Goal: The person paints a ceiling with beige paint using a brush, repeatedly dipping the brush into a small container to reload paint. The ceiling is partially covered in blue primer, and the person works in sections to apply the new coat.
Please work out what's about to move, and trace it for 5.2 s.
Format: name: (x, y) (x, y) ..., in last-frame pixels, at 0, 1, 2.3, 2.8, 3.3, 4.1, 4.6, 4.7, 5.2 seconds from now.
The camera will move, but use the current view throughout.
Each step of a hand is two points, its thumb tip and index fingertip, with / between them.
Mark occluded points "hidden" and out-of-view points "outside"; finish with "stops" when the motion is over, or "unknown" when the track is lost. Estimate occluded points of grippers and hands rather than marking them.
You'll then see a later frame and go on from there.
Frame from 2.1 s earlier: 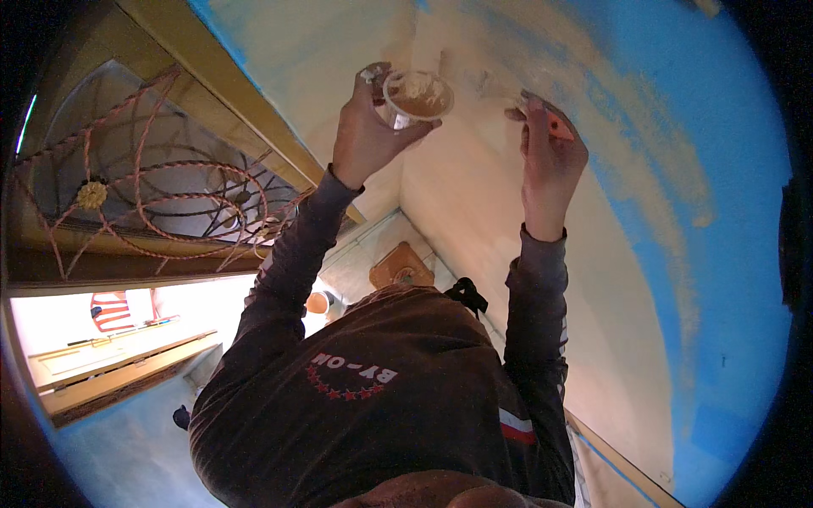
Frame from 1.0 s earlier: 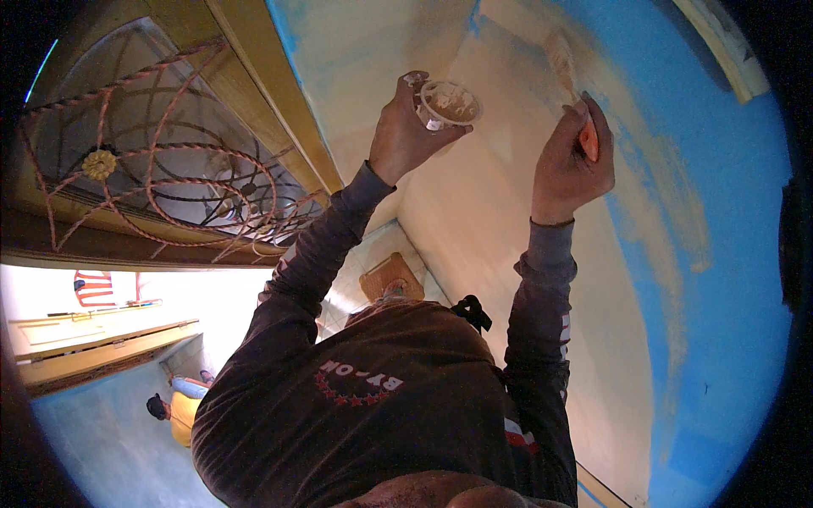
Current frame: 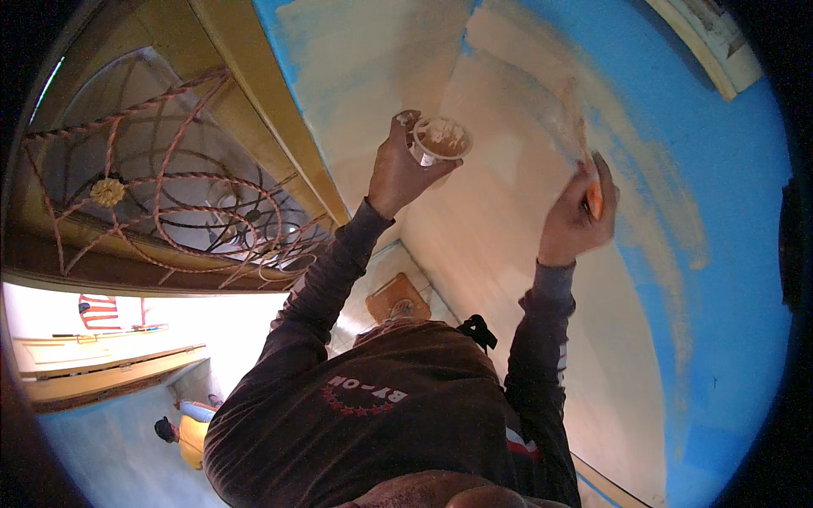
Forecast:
paintbrush with orange-tipped handle: (584, 152) (516, 26) hidden hidden (588, 7) (497, 39) (490, 54) (495, 60) (508, 75)
right hand: (585, 168)/(595, 159) (513, 34)/(520, 25) (550, 31)/(543, 13) (553, 3)/(559, 3) (635, 59)/(648, 65) (520, 68)/(500, 49) (512, 87)/(504, 72) (515, 94)/(512, 85) (522, 117)/(513, 96)

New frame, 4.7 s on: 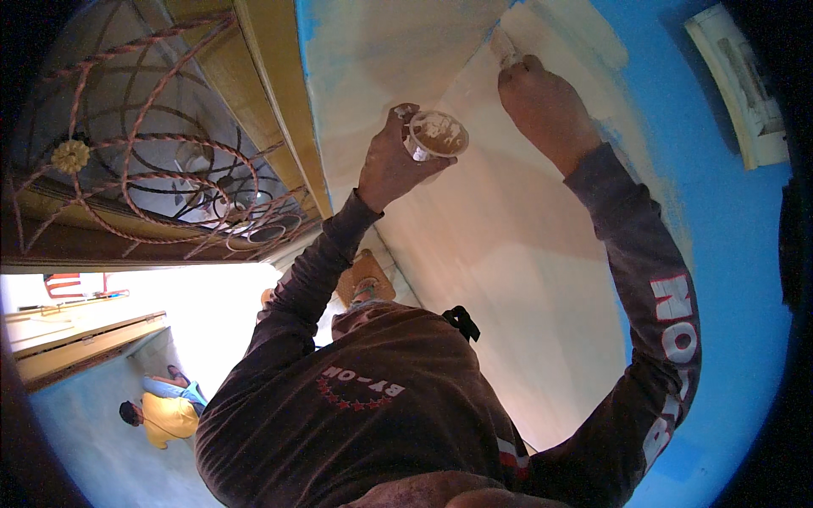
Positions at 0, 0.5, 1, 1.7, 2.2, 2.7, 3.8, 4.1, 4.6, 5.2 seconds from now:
small plastic paint cup: (437, 136) (434, 138) (427, 142) (423, 142) (419, 140) (418, 141) (425, 142) (423, 141) (429, 142) (430, 140)
paintbrush with orange-tipped handle: (511, 57) (528, 78) (526, 80) (487, 53) (514, 22) (547, 25) (610, 44) (634, 53) (607, 32) (569, 29)
left hand: (451, 162)/(415, 108) (454, 164)/(418, 109) (442, 167)/(405, 116) (437, 165)/(403, 115) (434, 163)/(398, 114) (433, 163)/(396, 115) (440, 167)/(409, 116) (435, 165)/(403, 115) (441, 166)/(410, 115) (439, 162)/(416, 114)
right hand: (524, 94)/(522, 85) (534, 121)/(529, 99) (536, 121)/(532, 103) (494, 91)/(495, 79) (524, 63)/(516, 30) (556, 63)/(549, 41) (604, 32)/(595, 12) (650, 83)/(637, 53) (634, 74)/(624, 46) (599, 80)/(583, 44)

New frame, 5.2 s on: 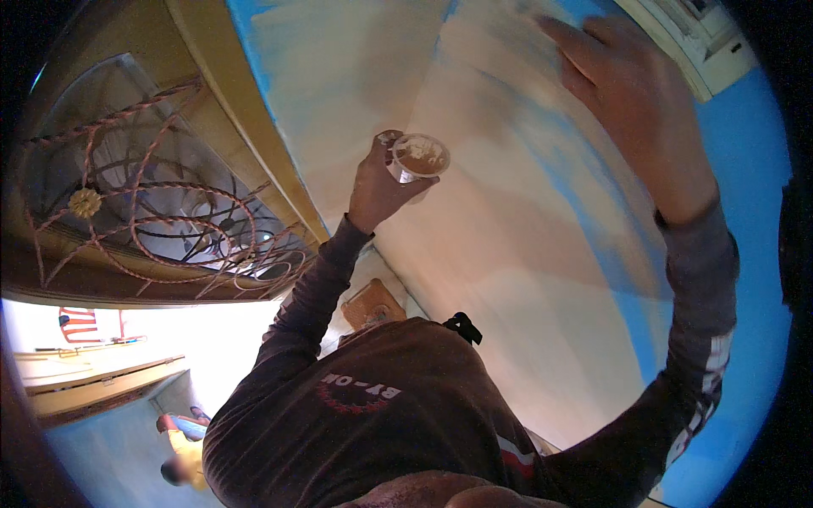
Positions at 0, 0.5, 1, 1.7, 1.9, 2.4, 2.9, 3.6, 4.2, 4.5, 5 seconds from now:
small plastic paint cup: (419, 159) (418, 159) (413, 157) (430, 178) (439, 193) (437, 197) (441, 113) (449, 100) (431, 115) (417, 123) (407, 124)
paintbrush with orange-tipped handle: (531, 14) (565, 34) (631, 174) (479, 189) (461, 192) (457, 193) (505, 120) (569, 185) (560, 207) (468, 80) (473, 78)
left hand: (432, 179)/(401, 135) (432, 180)/(399, 137) (426, 179)/(398, 135) (435, 208)/(415, 149) (441, 225)/(428, 161) (445, 227)/(429, 164) (461, 134)/(418, 87) (470, 120)/(427, 72) (451, 136)/(411, 89) (437, 141)/(395, 98) (425, 141)/(384, 101)
right hand: (571, 59)/(547, 26) (588, 65)/(582, 47) (647, 231)/(637, 187) (494, 203)/(491, 188) (462, 199)/(469, 192) (462, 202)/(464, 191) (513, 129)/(513, 122) (571, 195)/(578, 184) (551, 218)/(564, 199) (467, 92)/(474, 80) (470, 94)/(479, 81)

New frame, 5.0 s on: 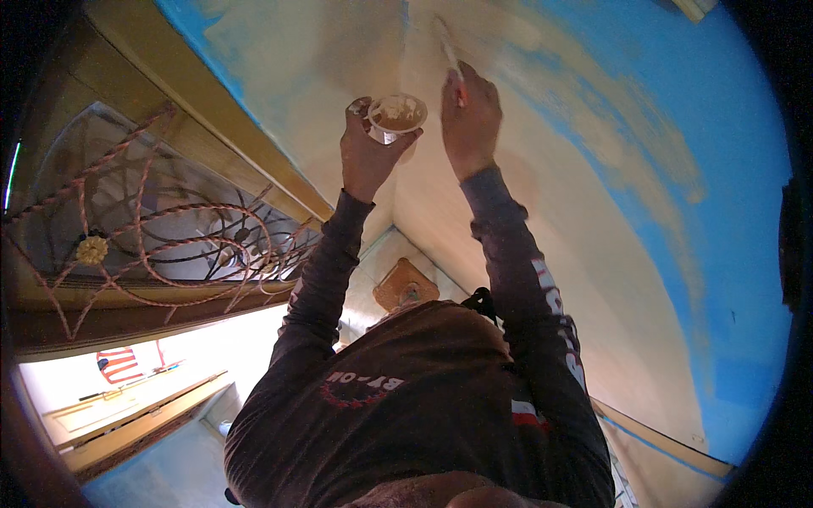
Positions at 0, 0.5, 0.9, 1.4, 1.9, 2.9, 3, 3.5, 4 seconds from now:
small plastic paint cup: (396, 118) (407, 115) (414, 118) (421, 125) (419, 129) (451, 147) (453, 122) (470, 86) (475, 97)
paintbrush with orange-tipped handle: (452, 61) (443, 64) (560, 172) (606, 274) (478, 161) (513, 156) (522, 137) (535, 111) (661, 270)
left hand: (417, 131)/(369, 100) (426, 129)/(383, 95) (433, 136)/(394, 100) (436, 145)/(401, 105) (436, 150)/(401, 103) (463, 173)/(429, 118) (470, 146)/(426, 90) (496, 114)/(440, 53) (495, 123)/(451, 62)
right hand: (452, 77)/(459, 62) (440, 81)/(451, 64) (559, 194)/(569, 179) (602, 302)/(610, 290) (487, 173)/(488, 163) (523, 158)/(518, 156) (540, 142)/(533, 136) (542, 117)/(549, 108) (663, 294)/(666, 284)

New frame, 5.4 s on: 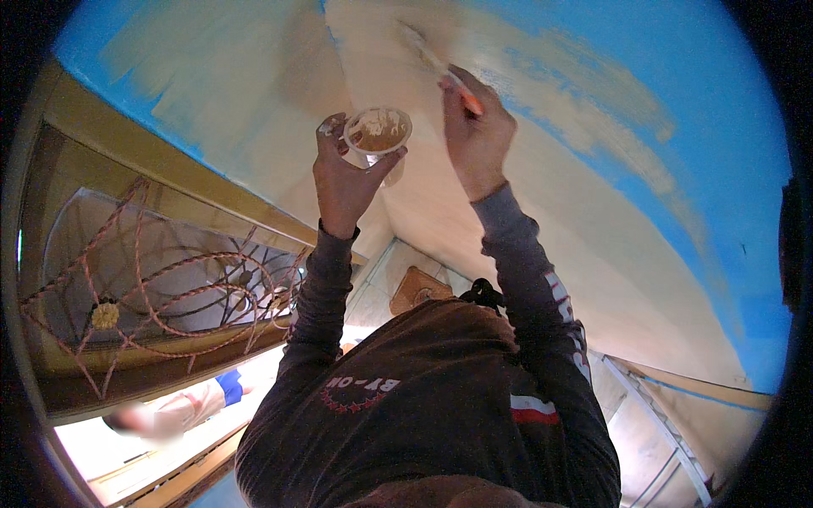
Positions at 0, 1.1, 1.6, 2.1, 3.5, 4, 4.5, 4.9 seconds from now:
small plastic paint cup: (377, 133) (401, 143) (380, 166) (386, 165) (398, 155) (417, 157) (385, 170) (370, 176)
paintbrush with orange-tipped handle: (445, 71) (623, 245) (433, 108) (520, 138) (514, 141) (661, 275) (468, 144) (497, 135)
left hand: (398, 151)/(345, 116) (421, 165)/(373, 118) (397, 189)/(349, 145) (404, 190)/(358, 143) (413, 183)/(370, 131) (430, 188)/(397, 132) (401, 195)/(363, 150) (389, 195)/(348, 154)
right hand: (447, 85)/(455, 69) (626, 276)/(629, 257) (437, 124)/(440, 108) (527, 159)/(531, 146) (514, 154)/(521, 144) (661, 300)/(666, 294) (472, 159)/(476, 141) (502, 149)/(508, 136)

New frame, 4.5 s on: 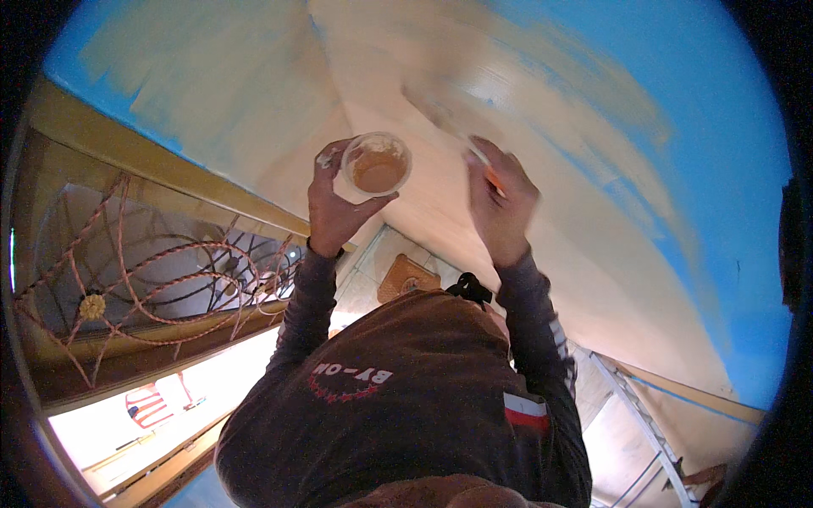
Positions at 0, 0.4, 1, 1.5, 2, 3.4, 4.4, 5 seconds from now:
small plastic paint cup: (376, 165) (359, 170) (370, 162) (360, 157) (352, 151) (420, 195) (436, 221) (433, 171)
paintbrush with orange-tipped handle: (467, 142) (500, 134) (602, 252) (655, 349) (636, 290) (486, 230) (452, 220) (517, 193)
left hand: (391, 192)/(353, 142) (379, 191)/(337, 146) (378, 188)/(349, 137) (369, 185)/(350, 132) (360, 176)/(341, 125) (428, 229)/(409, 164) (438, 257)/(433, 189) (448, 202)/(410, 140)
right hand: (471, 159)/(476, 140) (504, 150)/(511, 136) (603, 283)/(614, 275) (639, 371)/(650, 366) (615, 293)/(639, 296) (508, 244)/(510, 231) (449, 227)/(456, 215) (542, 200)/(535, 194)

